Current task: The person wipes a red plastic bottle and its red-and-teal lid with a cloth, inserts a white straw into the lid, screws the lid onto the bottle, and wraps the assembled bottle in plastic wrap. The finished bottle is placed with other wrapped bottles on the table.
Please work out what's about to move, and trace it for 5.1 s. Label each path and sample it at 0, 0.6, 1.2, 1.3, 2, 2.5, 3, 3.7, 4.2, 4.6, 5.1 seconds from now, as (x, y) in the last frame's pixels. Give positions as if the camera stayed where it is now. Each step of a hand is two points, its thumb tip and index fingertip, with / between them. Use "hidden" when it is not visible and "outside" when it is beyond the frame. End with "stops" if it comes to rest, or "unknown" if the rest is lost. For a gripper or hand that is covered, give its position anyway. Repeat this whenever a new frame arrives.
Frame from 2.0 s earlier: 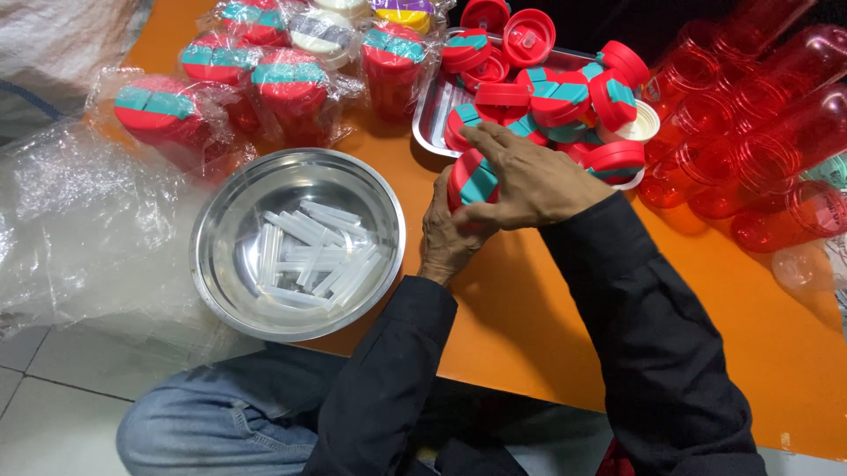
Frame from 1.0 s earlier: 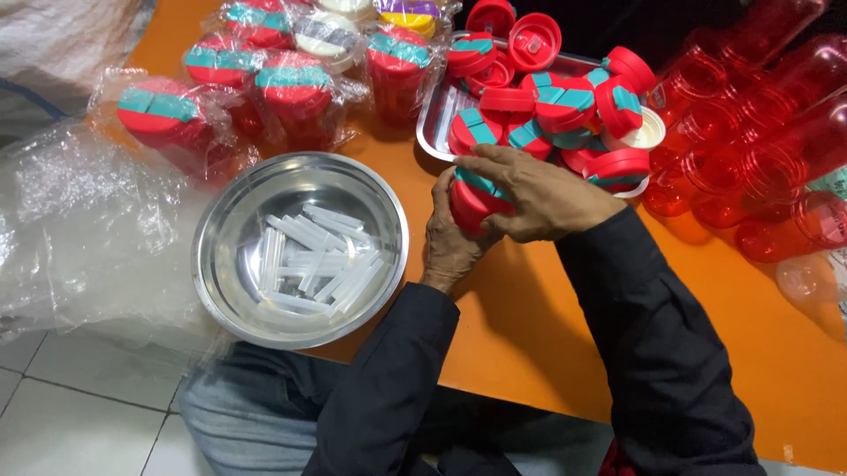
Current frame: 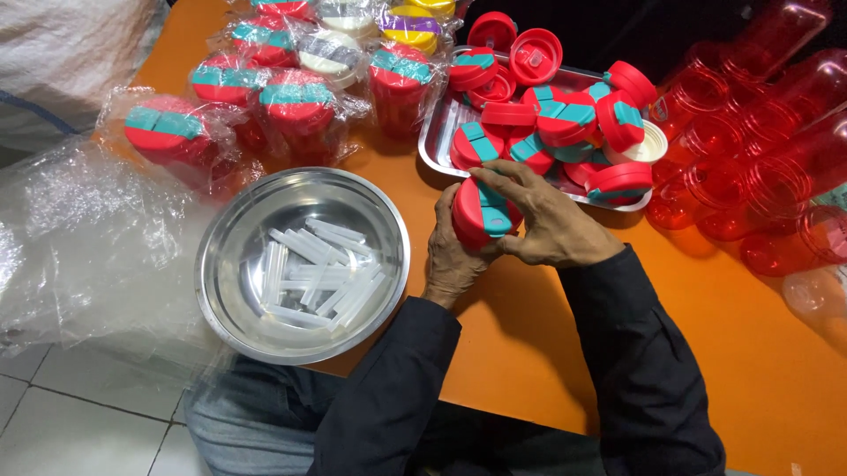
red lid with teal flip tab: (487, 209) (490, 206) (487, 204) (488, 205) (492, 205) (496, 208) (522, 217) (534, 218) (523, 215) stops
translucent red plastic bottle: (474, 237) (476, 235) (475, 234) (477, 234) (483, 236) (488, 242) (509, 245) (523, 233) (508, 241) stops
left hand: (515, 240)/(460, 183) (514, 247)/(458, 187) (504, 241)/(455, 189) (505, 242)/(456, 189) (508, 241)/(457, 189) (500, 243)/(463, 189) (508, 282)/(495, 200) (513, 267)/(495, 206) (485, 401)/(488, 379) (74, 341)/(69, 303) (131, 254)/(116, 242)
right hand: (486, 250)/(468, 166) (483, 248)/(485, 159) (466, 243)/(500, 167) (464, 245)/(503, 165) (468, 250)/(528, 169) (463, 252)/(527, 178) (513, 251)/(553, 197) (505, 239)/(568, 200) (516, 262)/(561, 231) (363, 336)/(368, 303) (156, 295)/(193, 267)

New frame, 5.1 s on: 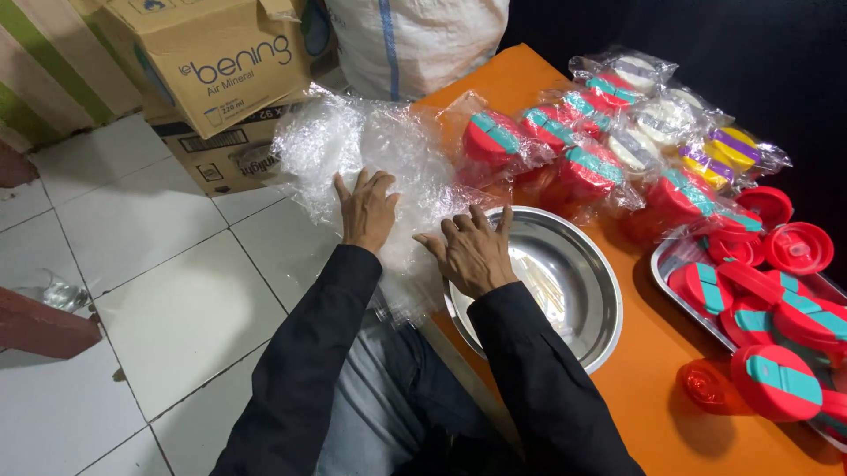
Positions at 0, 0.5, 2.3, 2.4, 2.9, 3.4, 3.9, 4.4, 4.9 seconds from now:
clear plastic bag: hidden (386, 180) (596, 192) (616, 205) (661, 267) (689, 311) (685, 435) (710, 453) (725, 465)
left hand: (399, 194)/(395, 180) (396, 161)/(394, 142) (605, 316)/(598, 276) (625, 338)/(616, 264) (649, 253)/(638, 238) (600, 216)/(592, 220) (696, 321)/(672, 238) outside/(795, 441) (699, 421)/(714, 390)
right hand: (424, 237)/(444, 232) (418, 230)/(443, 236) (612, 210)/(618, 180) (648, 239)/(643, 211) (721, 364)/(687, 341) (815, 359)/(800, 342) outside/(834, 411) (807, 470)/(785, 385) outside/(814, 419)

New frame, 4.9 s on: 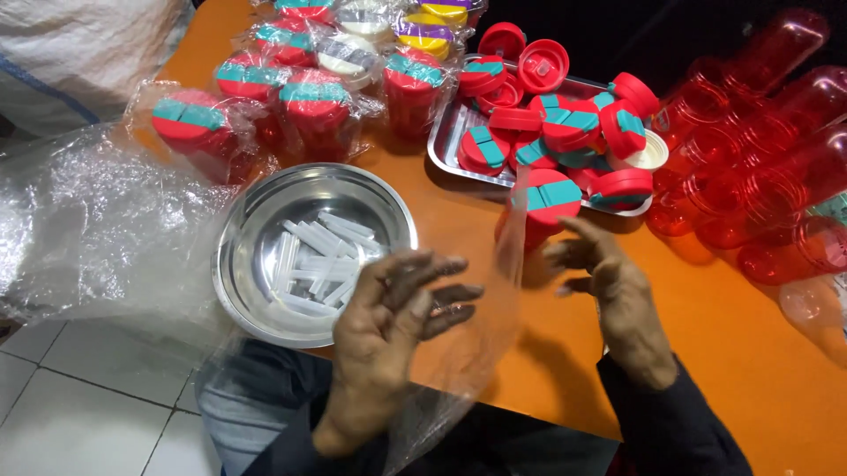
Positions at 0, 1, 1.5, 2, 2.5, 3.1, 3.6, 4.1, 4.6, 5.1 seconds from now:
red lid with teal flip tab: (549, 196) (549, 196) (549, 196) (549, 196) (549, 196) (536, 194) (532, 211) (513, 231) stops
translucent red plastic bottle: (527, 229) (527, 229) (527, 229) (527, 229) (527, 229) (516, 229) (510, 255) (497, 277) (501, 274) (501, 267)
clear plastic bag: (463, 324) (477, 342) (475, 355) (479, 353) (478, 346) (482, 348) (486, 351) (489, 356) (511, 350) (518, 342)
left hand: (430, 300)/(434, 263) (451, 283)/(447, 263) (470, 298)/(480, 278) (466, 308)/(478, 298) (477, 299)/(481, 292) (485, 300)/(486, 294) (486, 297)/(486, 291) (519, 311)/(466, 227) (537, 294)/(467, 214) (540, 271)/(467, 208)
right hand: (612, 264)/(562, 222) (530, 289)/(528, 286) (502, 263)/(512, 263) (524, 271)/(521, 266) (566, 252)/(570, 193) (534, 238)/(530, 171) (512, 257)/(540, 207) (497, 275)/(509, 207) (505, 284)/(514, 208) (505, 278)/(511, 206)

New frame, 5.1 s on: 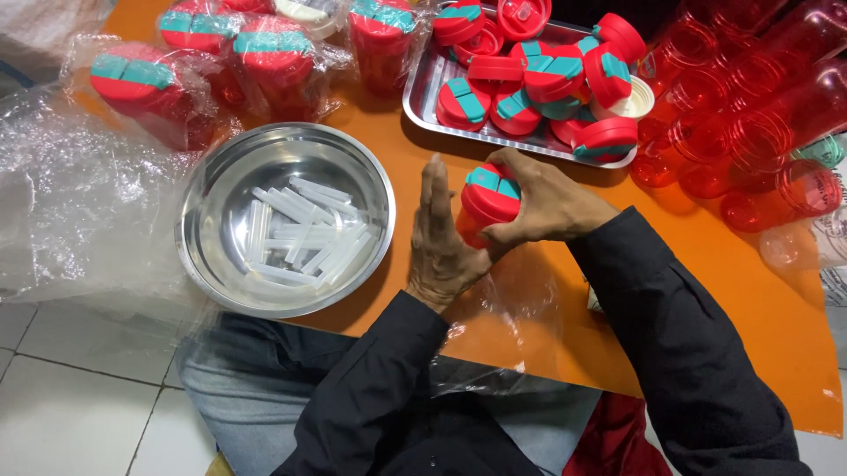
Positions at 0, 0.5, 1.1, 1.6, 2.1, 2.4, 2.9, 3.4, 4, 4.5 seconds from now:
red lid with teal flip tab: (494, 190) (526, 139) (537, 143) (530, 141) (497, 192) (496, 206) stops
translucent red plastic bottle: (478, 226) (484, 182) (497, 194) (499, 199) (491, 233) (489, 245) (486, 249) stops
clear plastic bag: (495, 301) (487, 269) (481, 227) (490, 212) (497, 223) (495, 228) (491, 237) (491, 233) (503, 206) (499, 201)
left hand: (516, 227)/(436, 164) (525, 232)/(424, 127) (519, 231)/(462, 110) (520, 248)/(464, 130) (524, 248)/(464, 141) (518, 272)/(476, 163) (477, 186)/(467, 186) (477, 179)/(469, 182) (472, 132)/(464, 153) (484, 103)/(472, 128)
right hand: (482, 237)/(486, 162) (498, 193)/(520, 106) (510, 221)/(521, 100) (491, 201)/(521, 103) (529, 160)/(519, 128) (524, 184)/(513, 174) (534, 185)/(524, 182) (554, 175)/(532, 166) (592, 151)/(571, 153) (559, 149)/(550, 148)

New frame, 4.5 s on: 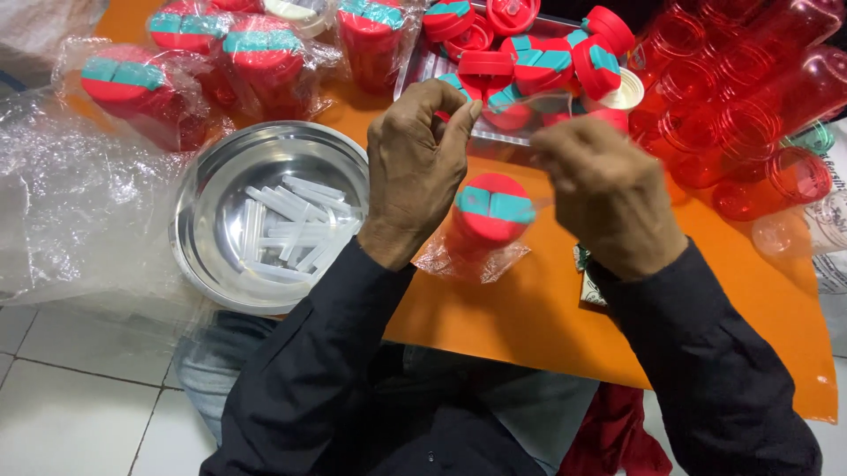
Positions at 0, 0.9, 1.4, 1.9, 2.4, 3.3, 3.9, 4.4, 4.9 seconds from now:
translucent red plastic bottle: (476, 245) (474, 249) (478, 249) (477, 251) (476, 250) (495, 249) stops
clear plastic bag: (492, 198) (503, 200) (511, 201) (508, 203) (506, 203) (520, 201) (513, 201) (513, 195) (515, 190)
left hand: (474, 101)/(463, 127) (468, 283)/(428, 217) (469, 279)/(435, 214) (470, 276)/(438, 214) (477, 277)/(438, 214) (463, 237)/(497, 221) (455, 200)/(436, 196) (449, 190)/(443, 184) (458, 191)/(441, 121)
right hand: (552, 145)/(543, 145) (495, 255)/(479, 193) (498, 263)/(485, 195) (505, 261)/(477, 192) (507, 263)/(468, 198) (610, 234)/(563, 177) (634, 187)/(600, 187) (622, 193)/(603, 170) (670, 183)/(669, 85)

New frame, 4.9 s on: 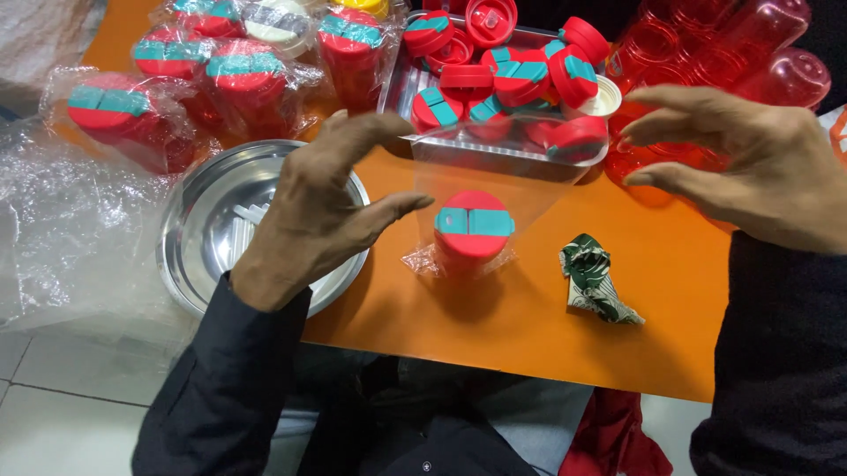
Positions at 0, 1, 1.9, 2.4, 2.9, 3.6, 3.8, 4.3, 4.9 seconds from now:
clear plastic bag: (486, 201) (475, 207) (475, 210) (470, 218) (473, 242) (474, 248) (475, 248) (482, 245) (481, 242)
left hand: (431, 204)/(410, 138) (474, 241)/(440, 149) (462, 216)/(444, 178) (450, 208)/(449, 193) (441, 218)/(451, 217) (465, 248)/(443, 233) (463, 268)/(456, 208) (444, 270)/(466, 199) (448, 270)/(464, 208)
right hand: (638, 189)/(631, 95) (488, 239)/(518, 132) (489, 223)/(500, 163) (489, 216)/(495, 197) (502, 224)/(499, 219) (503, 219)/(509, 238) (501, 220)/(505, 237) (594, 246)/(547, 257) (503, 251)/(500, 250)

